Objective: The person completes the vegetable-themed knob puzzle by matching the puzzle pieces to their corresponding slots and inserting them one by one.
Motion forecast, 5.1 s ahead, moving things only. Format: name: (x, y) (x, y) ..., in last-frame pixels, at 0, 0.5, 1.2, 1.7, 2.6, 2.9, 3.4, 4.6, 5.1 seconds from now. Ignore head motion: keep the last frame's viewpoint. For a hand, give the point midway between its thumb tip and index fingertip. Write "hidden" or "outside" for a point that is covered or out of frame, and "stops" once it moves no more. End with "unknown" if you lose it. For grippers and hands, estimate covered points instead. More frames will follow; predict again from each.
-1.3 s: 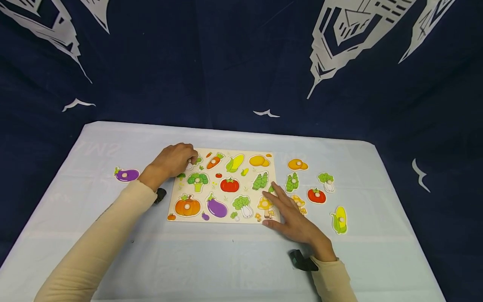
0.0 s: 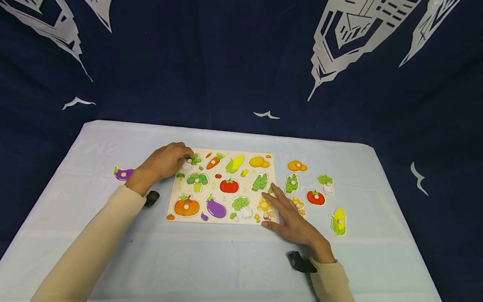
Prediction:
purple eggplant puzzle piece: (125, 174) (125, 174) (125, 174) (125, 174) (127, 174) (127, 174) (127, 174) (138, 172) (151, 173)
left hand: (194, 159) (180, 157) (165, 165) (145, 166) (131, 174) (131, 176) (131, 176) (143, 174) (156, 175)

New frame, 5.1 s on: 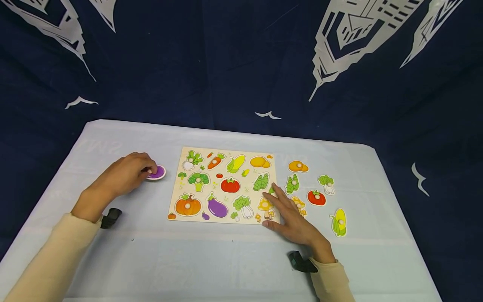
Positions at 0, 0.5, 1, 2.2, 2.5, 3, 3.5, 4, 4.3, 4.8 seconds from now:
purple eggplant puzzle piece: (153, 172) (164, 176) (180, 187) (203, 199) (209, 204) (212, 206) (216, 209) stops
left hand: (157, 174) (169, 178) (185, 189) (206, 201) (211, 204) (215, 208) (217, 210) stops

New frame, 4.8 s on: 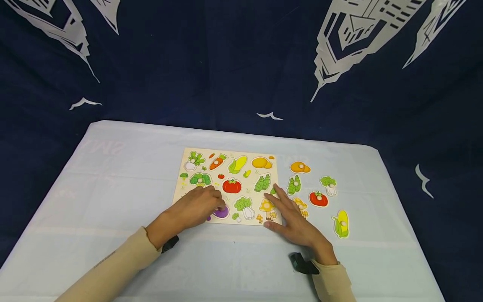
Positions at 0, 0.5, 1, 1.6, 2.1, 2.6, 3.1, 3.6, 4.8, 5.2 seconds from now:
left hand: (221, 211) (209, 186) (179, 170) (185, 178) (190, 188) stops

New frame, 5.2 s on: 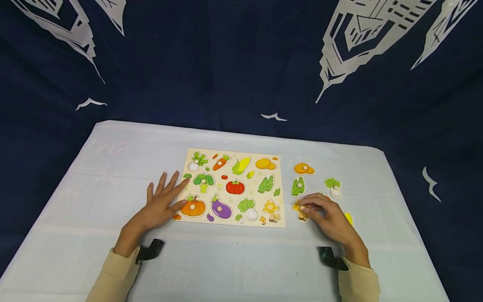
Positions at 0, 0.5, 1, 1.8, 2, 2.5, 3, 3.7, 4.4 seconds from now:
orange mushroom puzzle piece: (302, 210) (301, 210) (301, 210) (300, 208) (299, 207) (293, 209) (287, 210) (276, 209) (272, 209)
right hand: (306, 208) (305, 210) (304, 210) (302, 208) (301, 208) (295, 209) (288, 210) (278, 212) (274, 212)

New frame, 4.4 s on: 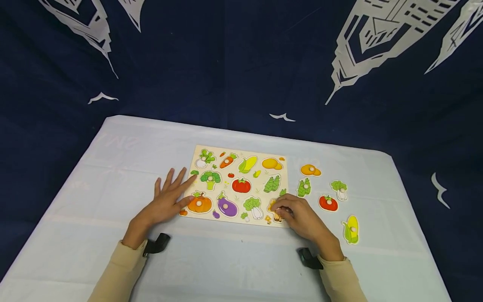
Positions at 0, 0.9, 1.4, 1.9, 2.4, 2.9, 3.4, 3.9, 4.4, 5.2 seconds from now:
red tomato puzzle piece: (328, 203) (328, 203) (328, 203) (328, 203) (328, 203) (328, 202) (328, 202) (328, 200) (321, 196) (291, 187)
right hand: (279, 212) (280, 210) (301, 205) (321, 203) (327, 203) (333, 205) (332, 204) (333, 202) (325, 198) (296, 188)

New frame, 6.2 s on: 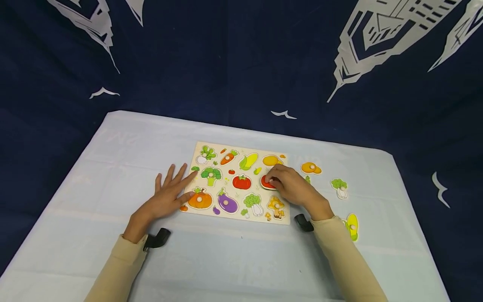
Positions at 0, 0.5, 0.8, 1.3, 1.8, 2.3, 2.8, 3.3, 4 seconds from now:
red tomato puzzle piece: (269, 182) (254, 183) (247, 182) (241, 181) stops
right hand: (274, 183) (257, 183) (250, 182) (243, 183) (243, 183) (245, 182) (255, 182) (272, 181) (295, 180)

